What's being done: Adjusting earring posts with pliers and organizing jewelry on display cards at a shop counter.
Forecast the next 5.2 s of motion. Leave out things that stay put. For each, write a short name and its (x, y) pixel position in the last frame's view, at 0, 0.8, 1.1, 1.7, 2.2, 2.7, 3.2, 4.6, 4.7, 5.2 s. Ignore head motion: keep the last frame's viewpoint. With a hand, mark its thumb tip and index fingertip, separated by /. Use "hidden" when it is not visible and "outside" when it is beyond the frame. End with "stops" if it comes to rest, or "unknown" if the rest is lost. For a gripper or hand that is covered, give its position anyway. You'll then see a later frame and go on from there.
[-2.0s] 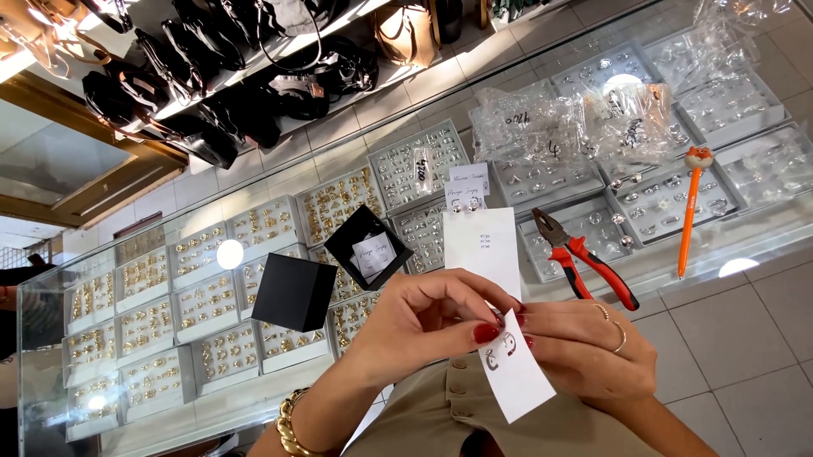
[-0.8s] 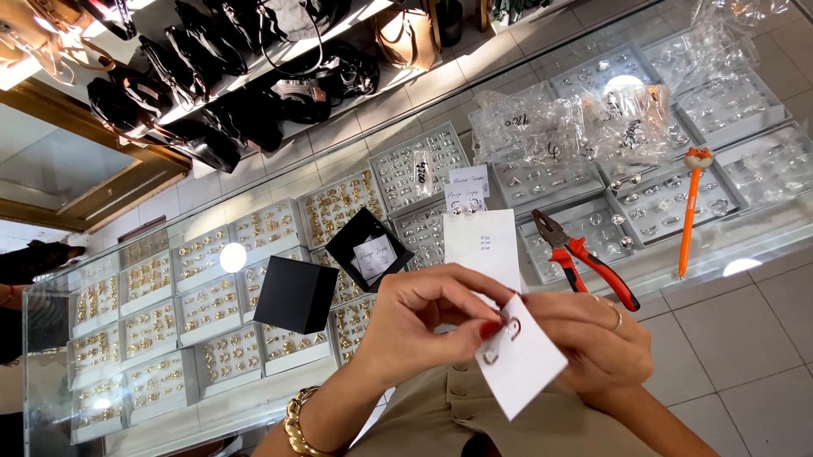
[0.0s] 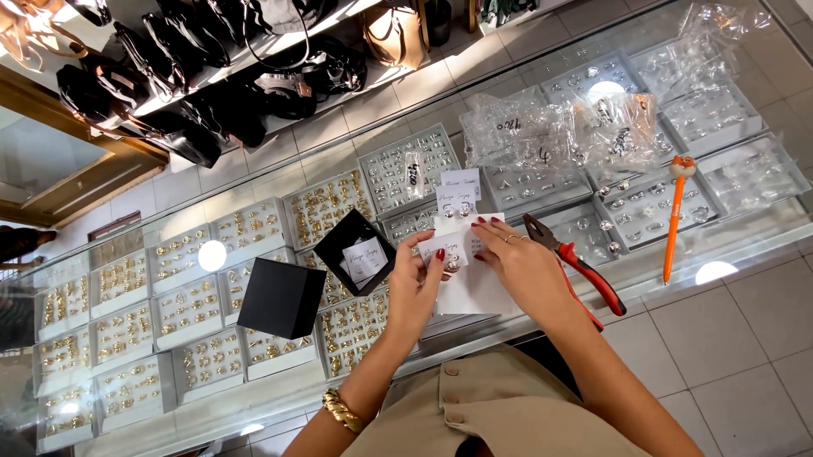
white display card with pair of earrings: (443, 251) (449, 243) (448, 243) (464, 273) (468, 272) (458, 259) (421, 244) (435, 260) (432, 256) (419, 257)
left hand: (440, 258)/(432, 238) (432, 250)/(431, 233) (428, 248)/(432, 236) (459, 268)/(465, 253) (462, 274)/(457, 271) (436, 248)/(448, 254) (401, 241)/(416, 238) (411, 262)/(431, 245) (406, 259)/(425, 243) (400, 261)/(418, 248)
right hand: (487, 254)/(476, 234) (483, 255)/(481, 249) (483, 254)/(480, 247) (487, 258)/(477, 243) (486, 260)/(481, 248) (486, 262)/(486, 260) (484, 249)/(482, 247) (470, 255)/(481, 251) (478, 252)/(487, 235) (470, 234)/(461, 226)

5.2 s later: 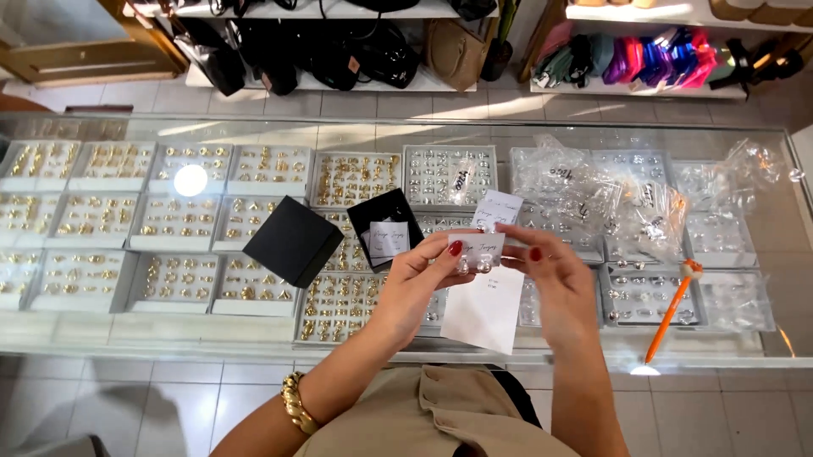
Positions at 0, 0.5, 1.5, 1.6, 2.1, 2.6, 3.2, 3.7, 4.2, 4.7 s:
white display card with pair of earrings: (475, 250) (513, 233) (497, 260) (495, 261) (543, 218) (554, 224) stops
white handwritten earring card: (389, 239) (389, 239) (393, 237) (394, 237) (442, 273) (471, 297) (493, 261) (525, 262) (528, 267) (524, 262)
small silver earring: hidden hidden hidden hidden hidden (619, 225) (577, 269) (521, 278) stops
left hand: (459, 246)/(475, 242) (412, 256)/(418, 249) (379, 232)/(378, 228) (379, 228)/(379, 225) (434, 259)/(443, 248) (465, 283)/(471, 268) (483, 284)/(488, 251) (513, 293)/(518, 266) (506, 286)/(515, 273) (510, 283)/(515, 269)
right hand: (527, 248)/(515, 239) (530, 235)/(526, 222) (577, 284)/(579, 261) (511, 286)/(513, 260) (553, 231)/(545, 219) (612, 239)/(614, 226) (576, 276)/(580, 262) (522, 279)/(530, 270) (518, 288)/(531, 279) (517, 284)/(531, 271)

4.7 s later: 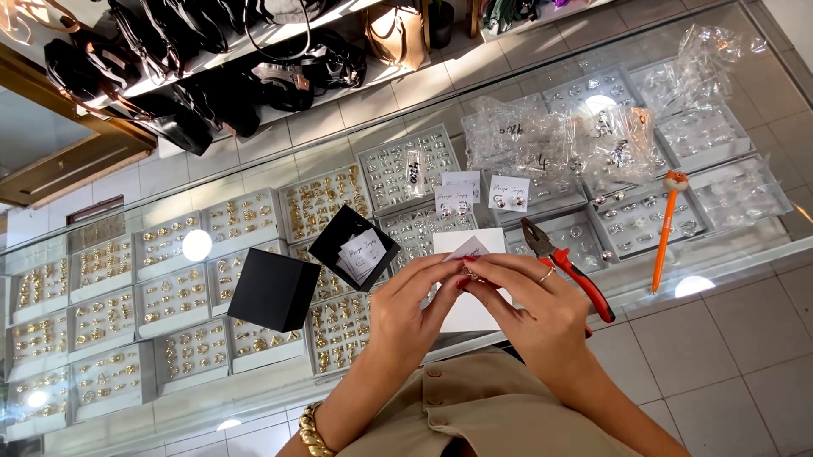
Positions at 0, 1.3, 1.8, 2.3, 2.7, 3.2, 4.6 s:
white handwritten earring card: (470, 253) (472, 276) stops
red and black pliers: (556, 260) (556, 263) (553, 295) (531, 321) (533, 331) (539, 346) (606, 233)
small silver earring: (469, 270) (451, 255) (435, 289) (434, 329) (436, 339) (434, 356) hidden
left hand: (461, 279)/(462, 263) (447, 264)/(448, 255) (442, 302)/(432, 278) (425, 334)/(421, 329) (428, 346)/(424, 337) (441, 372)/(434, 350) (451, 293)/(434, 281)
right hand: (468, 278)/(473, 263) (541, 291)/(575, 263) (550, 321)/(578, 303) (539, 331)/(559, 322) (546, 347)/(573, 332) (550, 361)/(583, 346) (594, 257)/(615, 251)

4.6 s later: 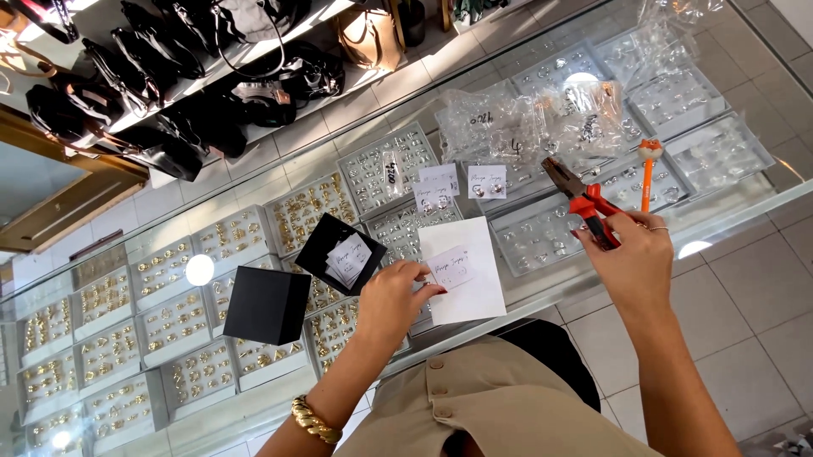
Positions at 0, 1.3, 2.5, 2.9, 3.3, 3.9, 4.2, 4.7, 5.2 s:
white handwritten earring card: (451, 268) (451, 268) (451, 268) (451, 268) (451, 268) (451, 268) (450, 272) (445, 250) (433, 248)
red and black pliers: (587, 209) (504, 288) (496, 298) (557, 238) (571, 235) stops
small silver earring: hidden (398, 286) (390, 262) (365, 258) (440, 265) (463, 264) (465, 261) (482, 253) (453, 260)
left hand: (441, 287)/(424, 277) (401, 293)/(398, 282) (395, 266)/(386, 254) (381, 262)/(366, 253) (441, 272)/(445, 254) (457, 271)/(431, 232) (451, 263)/(430, 221) (442, 258)/(437, 253) (425, 256)/(428, 261)
right hand: (579, 234)/(599, 226) (521, 309)/(549, 292) (512, 315)/(542, 319) (561, 260)/(577, 261) (573, 247)/(589, 246) (536, 259)/(553, 247) (477, 270)/(468, 259) (482, 266)/(484, 245) (461, 271)/(455, 258)

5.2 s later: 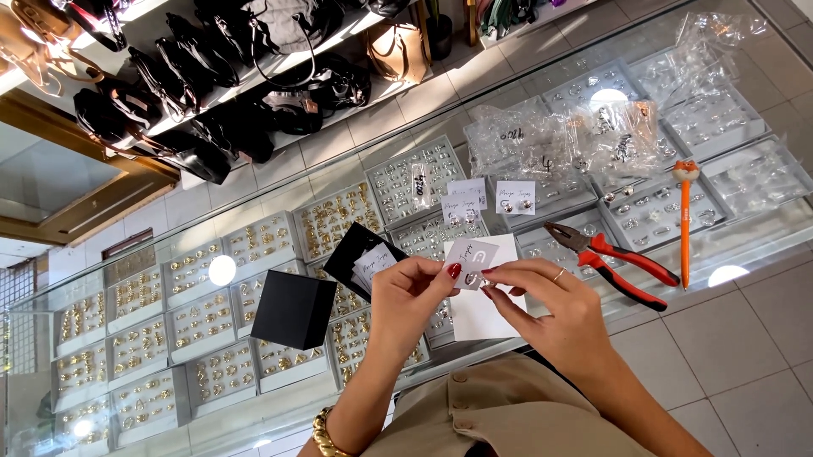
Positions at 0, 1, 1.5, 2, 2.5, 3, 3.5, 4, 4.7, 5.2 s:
white handwritten earring card: (470, 264) (494, 276) (497, 284) (531, 337) (528, 342) (524, 360) (524, 366) (523, 366) (485, 299) (474, 273)
small silver earring: (484, 275) (494, 282) (498, 275) (498, 297) (497, 318) (498, 327) (496, 331) (495, 328) (500, 271) (492, 276)
left hand: (454, 270)/(457, 275) (477, 291)/(482, 288) (479, 298)/(489, 296) (490, 310)/(485, 265) (494, 311)/(497, 298) (491, 315)/(498, 308) (493, 317)/(496, 312) (494, 316)/(497, 310) (486, 284)/(479, 260) (491, 285)/(485, 270)
right hand: (491, 287)/(486, 274) (507, 285)/(508, 284) (501, 287)/(510, 283) (507, 316)/(529, 312) (527, 325)/(528, 319) (521, 324)/(522, 315) (525, 332)/(516, 320) (520, 328)/(518, 320) (500, 281)/(507, 280) (499, 276)/(498, 275)

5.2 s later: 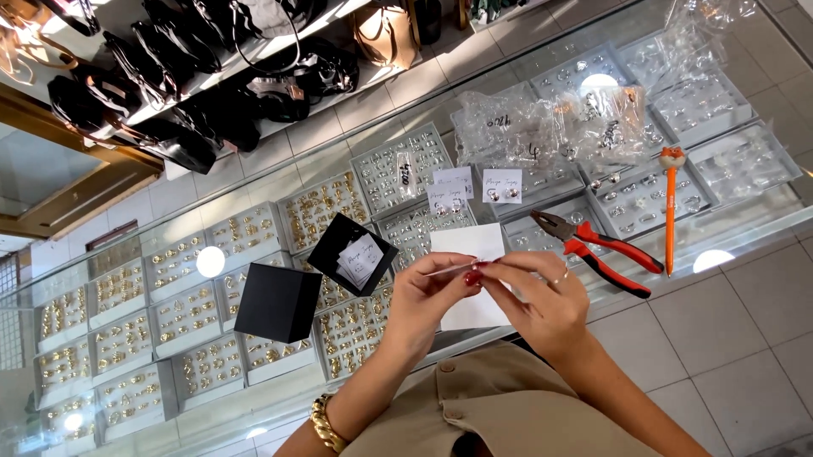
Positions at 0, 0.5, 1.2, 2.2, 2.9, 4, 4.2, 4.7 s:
white handwritten earring card: (455, 268) (467, 248) (458, 239) (451, 240) (451, 239) (456, 229) (452, 243) (447, 250)
white earring card: hidden (477, 230) (447, 217) stops
small silver earring: (478, 268) (480, 249) hidden hidden hidden (463, 243) (455, 256) (447, 271)
left hand: (478, 276)/(472, 261) (452, 283)/(443, 256) (470, 298)/(461, 270) (468, 298)/(463, 267) (469, 298)/(463, 267) (464, 286)/(442, 246) (456, 270)/(451, 241) (427, 265)/(435, 292)
right hand: (485, 267)/(484, 267) (491, 248)/(488, 234) (468, 238)/(462, 238) (467, 240)/(463, 242) (469, 243)/(464, 242) (470, 238)/(464, 235) (465, 259)/(460, 250) (459, 273)/(459, 262)

